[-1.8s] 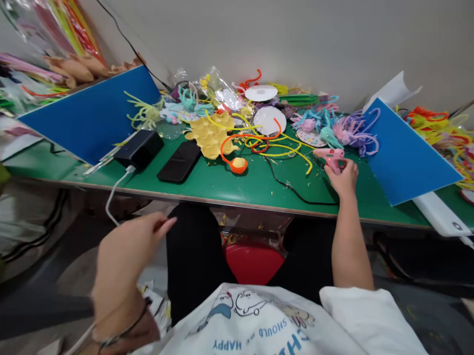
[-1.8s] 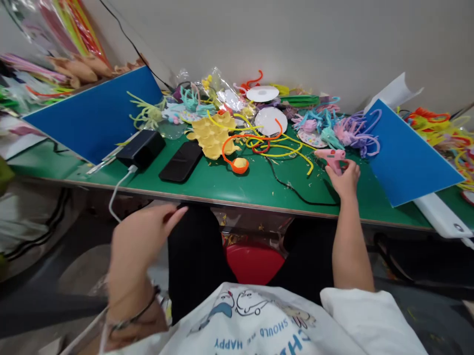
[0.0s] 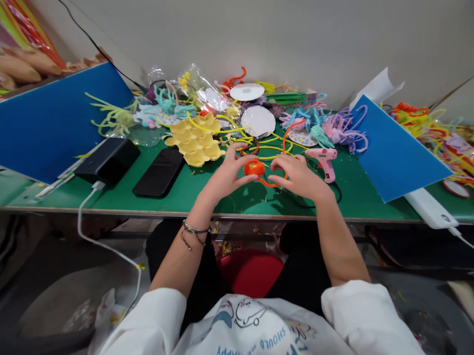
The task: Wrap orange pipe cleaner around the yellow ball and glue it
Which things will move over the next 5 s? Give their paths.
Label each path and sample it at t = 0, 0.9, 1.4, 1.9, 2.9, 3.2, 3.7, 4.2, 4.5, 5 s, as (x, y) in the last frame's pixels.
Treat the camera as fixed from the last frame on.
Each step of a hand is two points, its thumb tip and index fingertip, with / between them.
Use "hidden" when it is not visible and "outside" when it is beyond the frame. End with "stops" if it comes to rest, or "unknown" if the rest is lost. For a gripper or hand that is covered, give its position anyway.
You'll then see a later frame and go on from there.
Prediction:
yellow ball wrapped with orange pipe cleaner: (254, 170) (241, 178) (241, 176) (251, 181) (261, 187) (261, 188) (259, 187) (258, 184) (258, 187) (252, 182)
left hand: (257, 178)/(259, 163) (238, 164)/(238, 160) (246, 177)/(238, 169) (251, 169)/(258, 176) (251, 178)/(264, 177) (253, 186)/(264, 179) (256, 183)/(262, 179) (246, 182)/(254, 175) (246, 190)/(252, 177) (244, 186)/(249, 167)
right hand: (268, 176)/(269, 176) (257, 198)/(256, 195) (256, 188)/(255, 193) (254, 174)/(260, 179) (259, 172)/(253, 179) (259, 173)/(253, 180) (261, 175)/(254, 179) (262, 173)/(254, 178) (256, 177)/(251, 181) (256, 176)/(250, 176)

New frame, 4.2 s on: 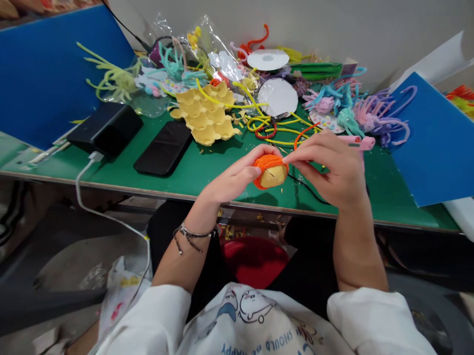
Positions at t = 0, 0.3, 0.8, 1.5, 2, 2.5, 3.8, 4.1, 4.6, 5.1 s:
yellow ball wrapped with orange pipe cleaner: (271, 172) (271, 175) (267, 169) (264, 169) (264, 172) (264, 172) (265, 172) (269, 168) (277, 169) (280, 176)
left hand: (270, 169)/(278, 161) (266, 178)/(274, 162) (264, 174)/(271, 150) (256, 173)/(272, 142) (267, 169)/(279, 145) (265, 168)/(279, 144) (259, 157)/(277, 128) (256, 131)/(284, 141) (272, 144)/(287, 150) (277, 168)/(287, 163)
right hand: (292, 158)/(279, 165) (283, 164)/(274, 168) (282, 162)/(274, 162) (282, 160)/(274, 163) (278, 161)/(271, 163) (276, 161)/(269, 164) (285, 159)/(276, 165) (287, 153)/(278, 159) (289, 154)/(282, 157) (287, 160)/(281, 165)

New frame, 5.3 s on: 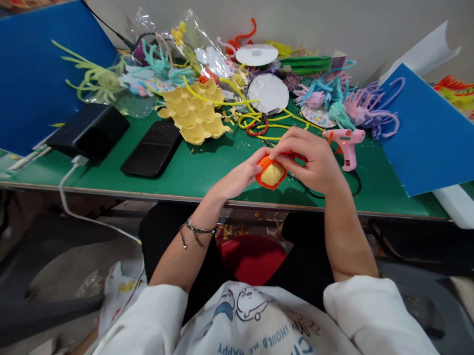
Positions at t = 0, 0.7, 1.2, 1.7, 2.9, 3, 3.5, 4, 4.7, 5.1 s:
yellow ball wrapped with orange pipe cleaner: (271, 172) (270, 172) (270, 170) (268, 168) (267, 164) (266, 167) (265, 160) (264, 166) (266, 184) (267, 186)
left hand: (266, 167)/(277, 160) (270, 162)/(279, 160) (268, 164)/(281, 154) (267, 156)/(279, 152) (264, 155)/(276, 134) (264, 148)/(276, 136) (258, 138)/(278, 141) (260, 138)/(278, 147) (262, 153)/(283, 161) (265, 156)/(284, 164)
right hand: (276, 155)/(269, 161) (277, 154)/(272, 160) (275, 156)/(270, 156) (275, 156)/(270, 161) (282, 155)/(267, 161) (280, 154)/(265, 159) (287, 144)/(277, 145) (287, 147)/(271, 150) (297, 159)/(272, 180) (295, 160)/(269, 182)

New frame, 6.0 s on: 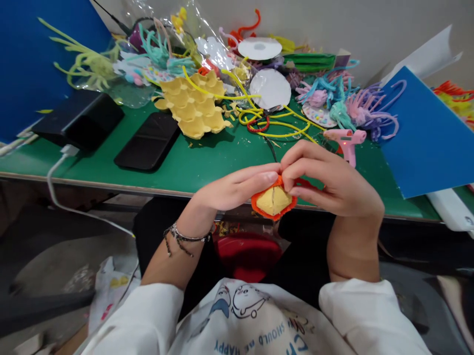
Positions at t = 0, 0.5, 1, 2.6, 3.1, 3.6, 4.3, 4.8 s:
yellow ball wrapped with orange pipe cleaner: (273, 198) (270, 192) (272, 185) (254, 157) (246, 138) (258, 142) (259, 140) (256, 139)
pink hot glue gun: (348, 142) (348, 142) (348, 142) (348, 142) (347, 142) (346, 137) (343, 121) (339, 120)
left hand: (280, 175)/(291, 182) (277, 165)/(290, 172) (281, 163)/(292, 166) (249, 132)/(265, 136) (230, 107)/(256, 124) (248, 123)/(258, 130) (248, 122)/(262, 119) (245, 126)/(259, 116)
right hand: (286, 191)/(285, 195) (281, 181)/(284, 186) (281, 169)/(281, 178) (303, 186)/(305, 194) (339, 152)/(354, 148) unknown

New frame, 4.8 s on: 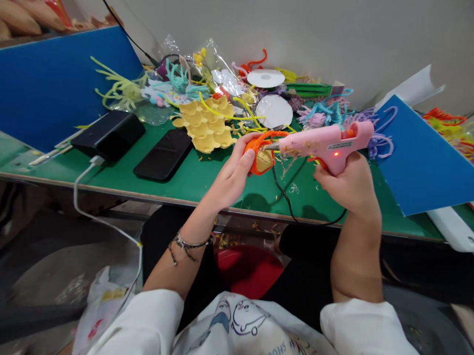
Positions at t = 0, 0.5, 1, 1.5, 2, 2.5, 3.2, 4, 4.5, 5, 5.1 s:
yellow ball wrapped with orange pipe cleaner: (261, 157) (261, 156) (259, 155) (257, 154) (256, 153) (256, 153) (255, 152) (245, 143) (244, 144) (267, 175) (266, 187)
pink hot glue gun: (332, 144) (335, 142) (336, 142) (334, 143) (333, 144) (333, 144) (333, 145) (338, 150) (316, 160) (328, 153) (328, 153)
left hand: (253, 147)/(264, 137) (251, 146)/(265, 137) (250, 146)/(262, 137) (247, 144)/(261, 136) (243, 141)/(257, 134) (241, 139)/(256, 134) (240, 138)/(255, 133) (233, 128)/(243, 136) (235, 136)/(244, 137) (262, 168)/(274, 158) (266, 175)/(274, 167)
right hand: (316, 170)/(327, 168) (322, 168)/(327, 165) (325, 169)/(328, 165) (324, 171)/(325, 164) (323, 173)/(326, 166) (312, 168)/(326, 164) (317, 170)/(329, 166) (323, 167)/(328, 160) (310, 174)/(311, 162) (319, 151)/(303, 132) (299, 161)/(276, 150)

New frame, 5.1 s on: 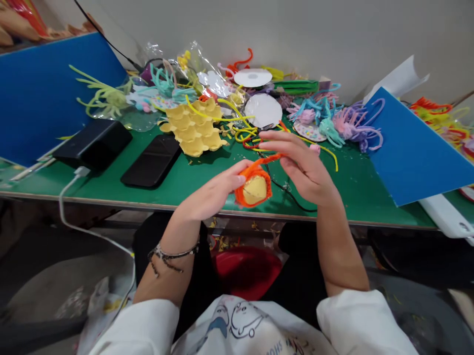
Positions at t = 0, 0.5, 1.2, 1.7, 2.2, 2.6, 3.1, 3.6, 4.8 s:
left hand: (251, 176)/(262, 167) (254, 179)/(267, 178) (257, 178)/(272, 177) (258, 190)/(273, 170) (252, 191)/(265, 157) (250, 188)/(270, 162) (257, 190)/(270, 175) (252, 194)/(256, 170) (249, 164)/(269, 147)
right hand: (282, 159)/(259, 150) (269, 179)/(271, 178) (272, 180)/(276, 186) (275, 181)/(278, 188) (277, 180)/(269, 183) (275, 176)/(267, 180) (275, 177)/(265, 182) (275, 175)/(268, 180) (282, 170)/(269, 179)

